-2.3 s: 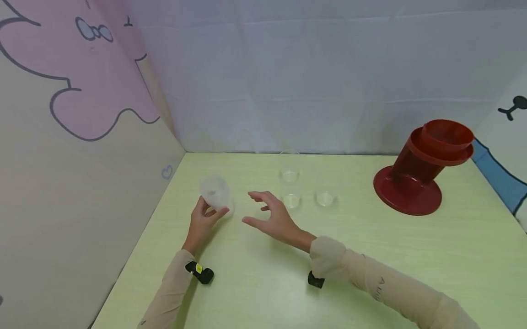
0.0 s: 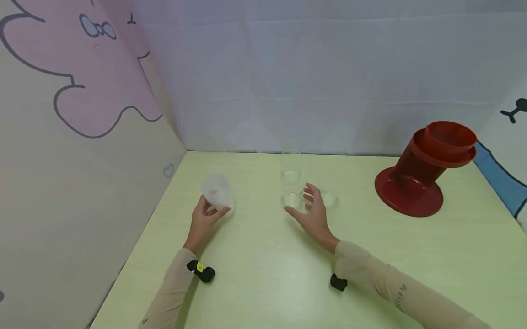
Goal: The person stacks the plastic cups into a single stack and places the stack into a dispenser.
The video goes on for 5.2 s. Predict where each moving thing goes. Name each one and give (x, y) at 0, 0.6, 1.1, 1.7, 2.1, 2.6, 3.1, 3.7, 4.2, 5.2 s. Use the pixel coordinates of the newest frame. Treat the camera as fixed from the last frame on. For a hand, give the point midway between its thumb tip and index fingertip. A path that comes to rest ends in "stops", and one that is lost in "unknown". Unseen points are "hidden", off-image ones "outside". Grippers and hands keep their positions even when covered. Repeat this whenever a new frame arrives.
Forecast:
clear plastic cup: (292, 191) (290, 191) (289, 190) (286, 189) (282, 186) (277, 184) (271, 181) (260, 174) (253, 171) (242, 166)
right hand: (294, 194) (288, 191) (288, 189) (285, 187) (281, 184) (275, 181) (269, 180) (261, 173) (253, 168) (243, 164)

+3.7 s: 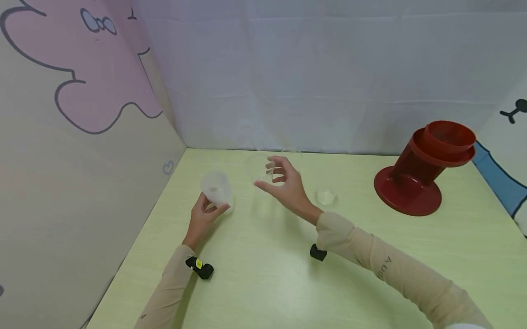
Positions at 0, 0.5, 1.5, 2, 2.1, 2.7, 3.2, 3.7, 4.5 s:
clear plastic cup: (260, 172) (253, 168) (242, 163) (234, 160) (232, 159) (221, 159) (213, 159) (210, 164) (213, 178)
right hand: (261, 171) (253, 166) (243, 161) (235, 159) (233, 158) (221, 156) (214, 157) (210, 158) (211, 169)

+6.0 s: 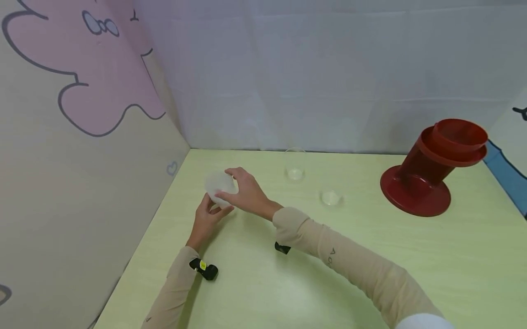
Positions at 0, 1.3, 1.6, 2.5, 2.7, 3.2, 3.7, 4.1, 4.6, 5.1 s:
right hand: (219, 183) (242, 194) (251, 200) (274, 208) (281, 208) (300, 212) (320, 211) (333, 207) (341, 195) (335, 186)

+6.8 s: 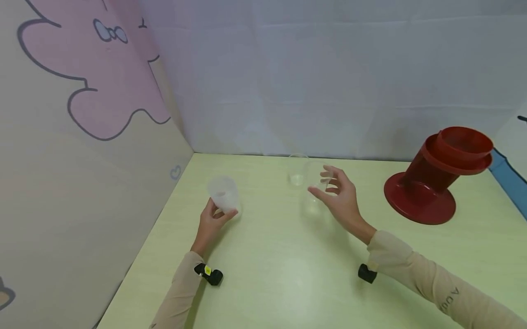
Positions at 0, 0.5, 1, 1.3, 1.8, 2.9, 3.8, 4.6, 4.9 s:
clear plastic cup: (317, 180) (312, 176) (304, 173) (298, 172) (289, 171) (269, 170) (256, 168) (236, 163) (226, 166)
right hand: (315, 177) (310, 171) (303, 168) (297, 168) (289, 167) (270, 166) (256, 165) (237, 157) (226, 159)

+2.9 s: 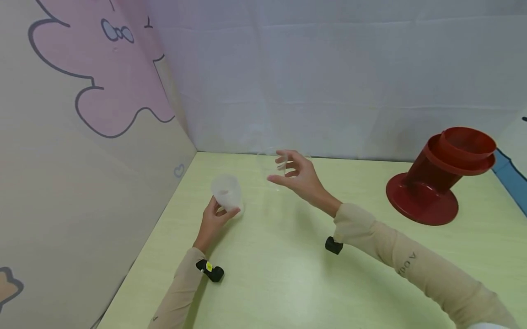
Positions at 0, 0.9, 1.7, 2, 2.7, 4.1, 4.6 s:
clear plastic cup: (271, 168) (258, 167) (238, 161) (228, 164) (225, 179) (227, 189) hidden
right hand: (272, 165) (258, 163) (239, 155) (228, 157) (222, 171) (229, 183) (237, 180)

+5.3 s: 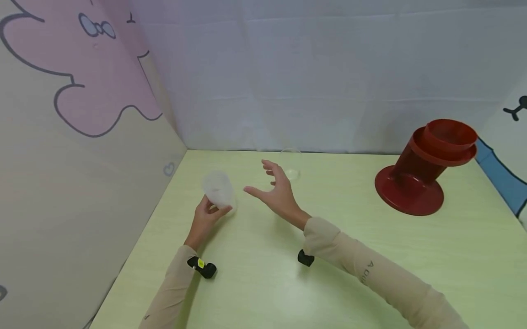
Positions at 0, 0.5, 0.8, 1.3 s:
right hand: (252, 174) (271, 174) (281, 172) (291, 169)

